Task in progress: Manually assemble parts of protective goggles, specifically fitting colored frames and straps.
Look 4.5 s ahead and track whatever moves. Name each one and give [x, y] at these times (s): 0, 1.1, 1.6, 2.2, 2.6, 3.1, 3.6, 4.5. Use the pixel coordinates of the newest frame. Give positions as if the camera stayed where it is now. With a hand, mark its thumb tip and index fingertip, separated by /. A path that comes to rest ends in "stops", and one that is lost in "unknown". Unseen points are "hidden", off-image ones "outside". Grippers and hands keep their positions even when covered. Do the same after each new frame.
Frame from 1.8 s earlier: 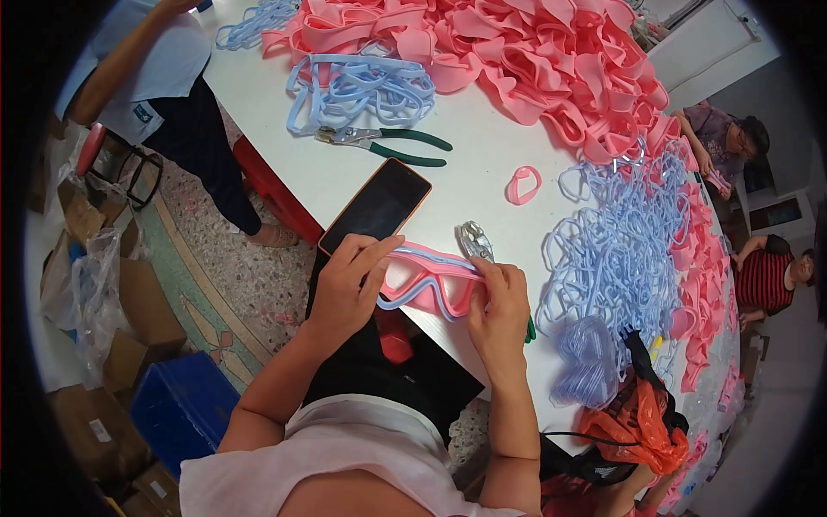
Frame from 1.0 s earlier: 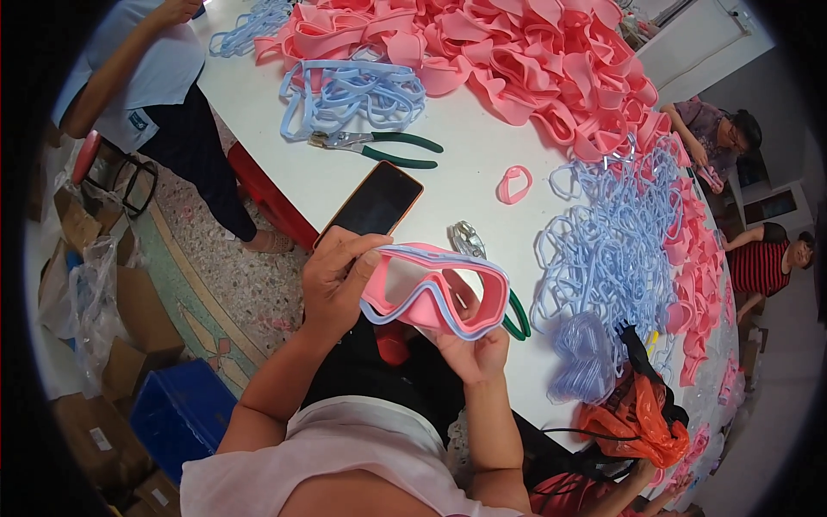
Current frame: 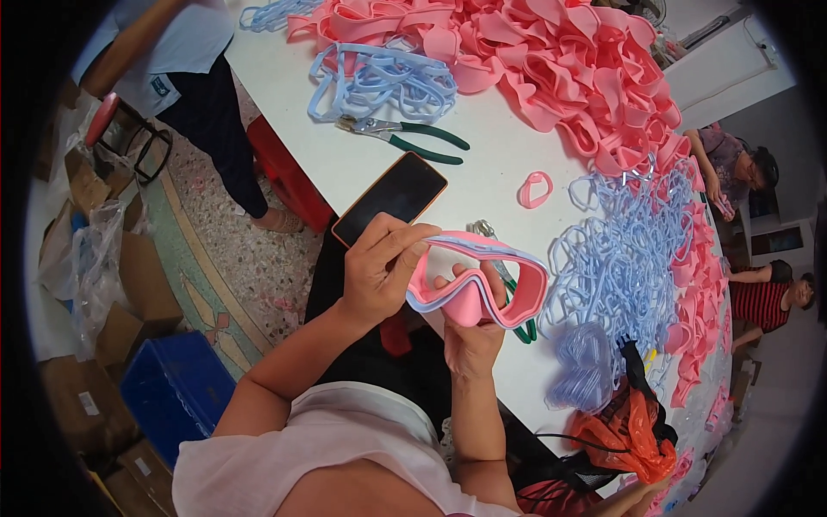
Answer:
pink goggle body with blue rim: [474, 279] [460, 284] [460, 292] [467, 302] [472, 306] [471, 306] [477, 314] [469, 323]
clear goggle lens: hidden hidden hidden hidden [579, 374] [481, 316] [466, 319] [466, 322]
left hand: [421, 243]/[433, 228] [411, 245]/[422, 229] [435, 279]/[446, 252] [445, 311]/[454, 250] [454, 301]/[459, 250] [455, 333]/[462, 261] [468, 344]/[463, 271] [457, 352]/[450, 322]
right hand: [446, 313]/[481, 260] [533, 305]/[532, 264] [494, 293]/[498, 274] [600, 362]/[623, 348] [595, 377]/[612, 364] [517, 334]/[517, 314] [493, 349]/[499, 306] [486, 348]/[489, 308]

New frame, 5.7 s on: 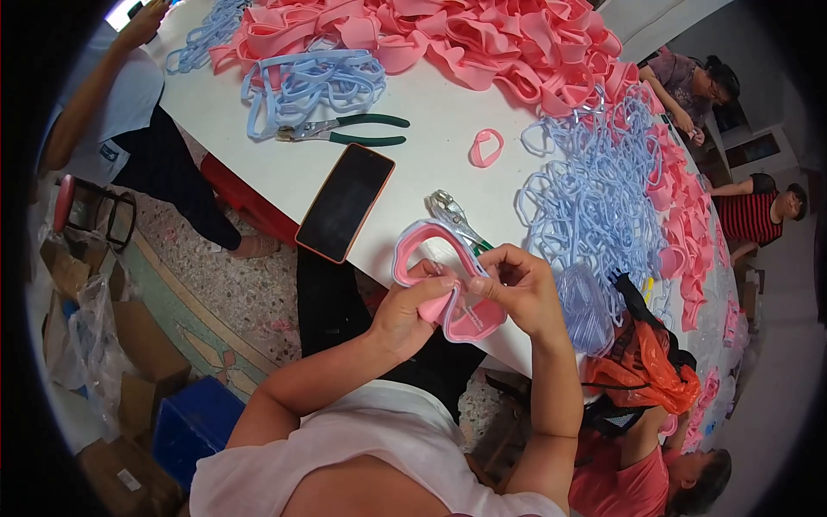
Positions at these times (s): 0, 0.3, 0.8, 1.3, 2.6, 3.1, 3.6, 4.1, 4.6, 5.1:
pink goggle body with blue rim: [448, 282] [425, 277] [440, 258] [417, 264] [448, 246] [445, 266] [430, 264] [436, 275] stops
clear goggle lens: [452, 282] [429, 275] [445, 256] [420, 261] [448, 242] [446, 261] [433, 259] [439, 267] stops
left hand: [444, 278]/[444, 270] [429, 259]/[421, 262] [446, 247]/[439, 247] [426, 258]/[419, 236] [411, 237]/[408, 198] [410, 309]/[435, 243] [411, 294]/[427, 262] [415, 295]/[430, 278] [407, 299]/[421, 269] [414, 302]/[428, 272]
right hand: [470, 281]/[476, 270] [516, 248]/[525, 248] [471, 268]/[474, 248] [456, 271]/[457, 260] [493, 265]/[495, 244] [494, 277]/[491, 245] [484, 305]/[495, 285] [491, 291]/[502, 287] [491, 309]/[494, 288] [483, 290]/[492, 279]

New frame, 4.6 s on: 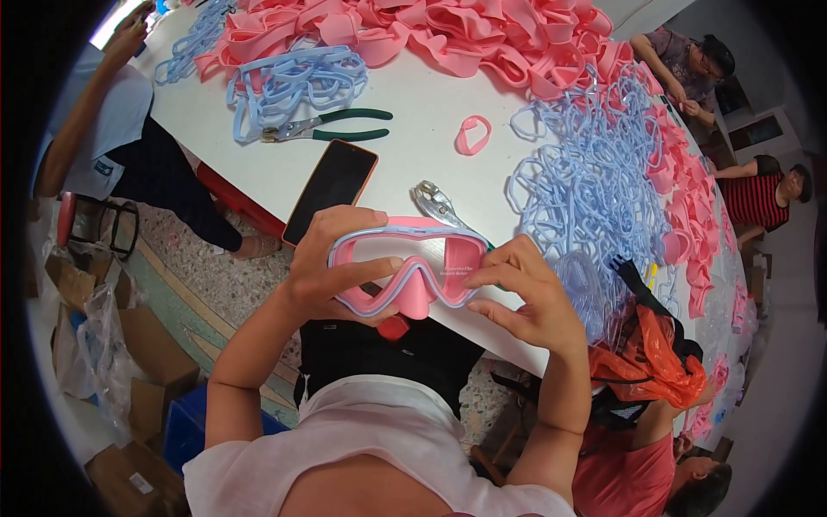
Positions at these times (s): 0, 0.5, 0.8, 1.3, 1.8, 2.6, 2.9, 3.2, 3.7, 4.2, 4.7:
pink goggle body with blue rim: [410, 265] [413, 268] [413, 268] [426, 255] [420, 260] [355, 260] [333, 257] [337, 257] [337, 266] [383, 263] [386, 292]
clear goggle lens: [412, 257] [416, 259] [414, 259] [428, 251] [421, 255] [355, 249] [332, 247] [337, 249] [336, 258] [382, 256] [386, 293]
light blue goggle frame: hidden hidden hidden hidden hidden [550, 120] [563, 88] [491, 161] [472, 157] [382, 257] [384, 289]
left hand: [390, 293]/[397, 262] [397, 296]/[405, 266] [396, 296]/[400, 266] [407, 281]/[409, 252] [402, 289]/[385, 250] [339, 286]/[305, 242] [316, 284]/[287, 245] [321, 282]/[293, 243] [325, 294]/[294, 250] [390, 306]/[330, 242] [394, 319]/[360, 297]
right hand: [477, 301]/[477, 279] [467, 281]/[474, 269] [503, 244]/[489, 229] [490, 255]/[485, 240] [485, 253]/[479, 237] [542, 136]/[538, 122] [592, 93]/[589, 94] [534, 156]/[538, 162] [493, 141]/[487, 134] [413, 243]/[404, 219] [422, 283]/[404, 255]

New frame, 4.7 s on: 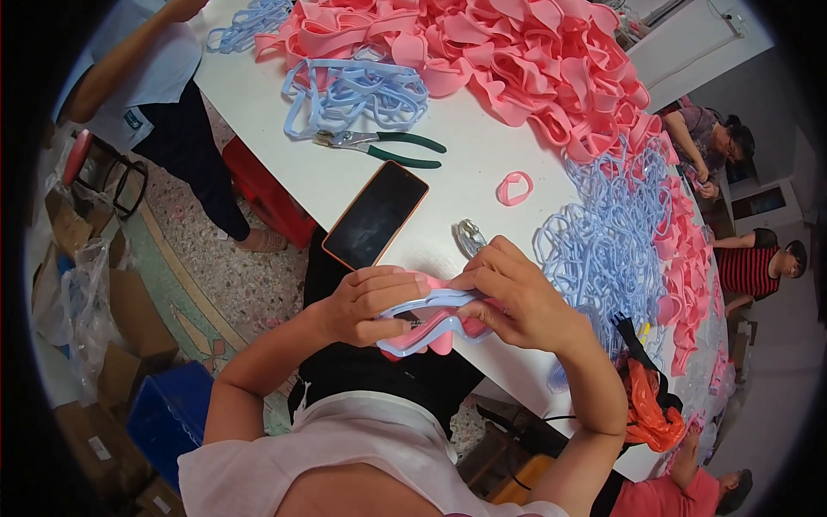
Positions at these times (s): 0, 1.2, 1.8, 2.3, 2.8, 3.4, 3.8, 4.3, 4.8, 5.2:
pink goggle body with blue rim: [430, 317] [408, 270] [387, 271] [398, 289] [400, 289] [408, 296] [404, 281] [403, 281] [396, 283] [389, 302]
clear goggle lens: [430, 318] [413, 287] hidden hidden hidden hidden hidden hidden hidden [387, 314]
light blue goggle frame: [429, 314] [410, 280] [389, 280] [398, 294] [400, 294] [405, 299] [404, 288] [403, 291] [397, 294] [389, 309]
green-handled pliers: [473, 242] [491, 270] [493, 272] [495, 278] [496, 273] [491, 276] [487, 270] [491, 277] [488, 276] [496, 255]
left hand: [426, 342]/[411, 318] [373, 283]/[384, 264] [362, 288]/[372, 263] [380, 300]/[389, 277] [385, 299]/[394, 278] [397, 305]/[407, 282] [395, 294]/[401, 272] [390, 297]/[397, 280] [383, 298]/[387, 284] [353, 304]/[349, 286]
right hand: [466, 314]/[457, 286] [494, 309]/[507, 273] [522, 274]/[514, 249] [516, 263]/[521, 259] [518, 257]/[525, 252] [516, 259]/[524, 255] [509, 255]/[516, 252] [517, 266]/[522, 262] [513, 266]/[523, 259] [500, 283]/[523, 275]

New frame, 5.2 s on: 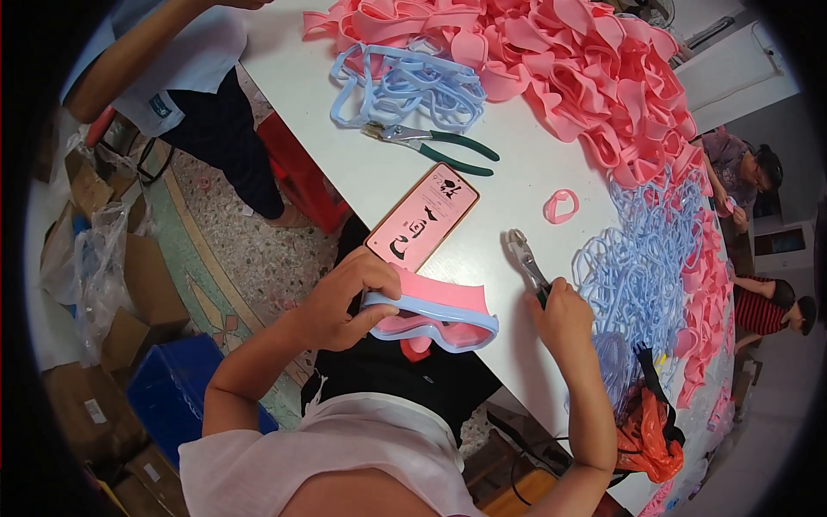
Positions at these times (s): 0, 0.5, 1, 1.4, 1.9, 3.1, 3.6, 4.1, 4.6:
pink goggle body with blue rim: [429, 313] [438, 316] [459, 325] [462, 334] [467, 311] [466, 326] [468, 330] [463, 317] [468, 296]
clear goggle lens: [426, 326] [437, 327] [450, 323] [460, 320] [472, 316] hidden hidden [457, 304] [458, 294]
light blue goggle frame: [429, 321] [438, 322] [460, 330] [463, 340] [467, 313] [465, 333] [467, 337] [458, 324] [457, 302]
left hand: [390, 310]/[390, 293] [416, 317]/[420, 293] [453, 325]/[464, 307] [457, 326]/[466, 308] [458, 310]/[462, 291] [465, 332]/[480, 306] [468, 307]/[478, 293] [453, 275]/[457, 260] [448, 273]/[446, 252]
right hand: [533, 299]/[557, 294] [483, 329]/[490, 307] [482, 326]/[481, 308] [482, 327]/[476, 307] [493, 319]/[498, 290] [482, 336]/[489, 312] [481, 314]/[492, 295] [491, 343]/[487, 276] [498, 312]/[523, 281]

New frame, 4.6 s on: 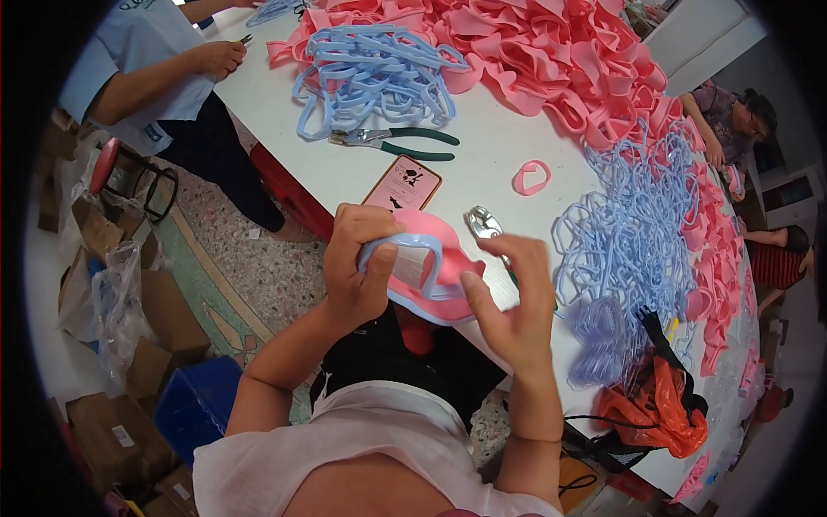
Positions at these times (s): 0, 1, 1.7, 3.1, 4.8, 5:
pink goggle body with blue rim: [421, 268] [447, 270] [462, 253] [381, 208] [400, 215] [403, 213]
light blue goggle frame: [411, 274] [445, 284] [460, 265] [391, 223] [409, 231] [411, 229]
green-handled pliers: [491, 235] [491, 235] [491, 235] [510, 216] [519, 228] [525, 227]
left hand: [397, 247]/[395, 229] [432, 279]/[436, 260] [452, 286]/[459, 266] [368, 232]/[363, 211] [379, 241]/[377, 220] [381, 243]/[377, 223]
right hand: [460, 282]/[478, 248] [477, 291]/[487, 263] [487, 285]/[490, 270] [542, 262]/[543, 245] [567, 220]/[560, 200] [563, 215]/[565, 206]

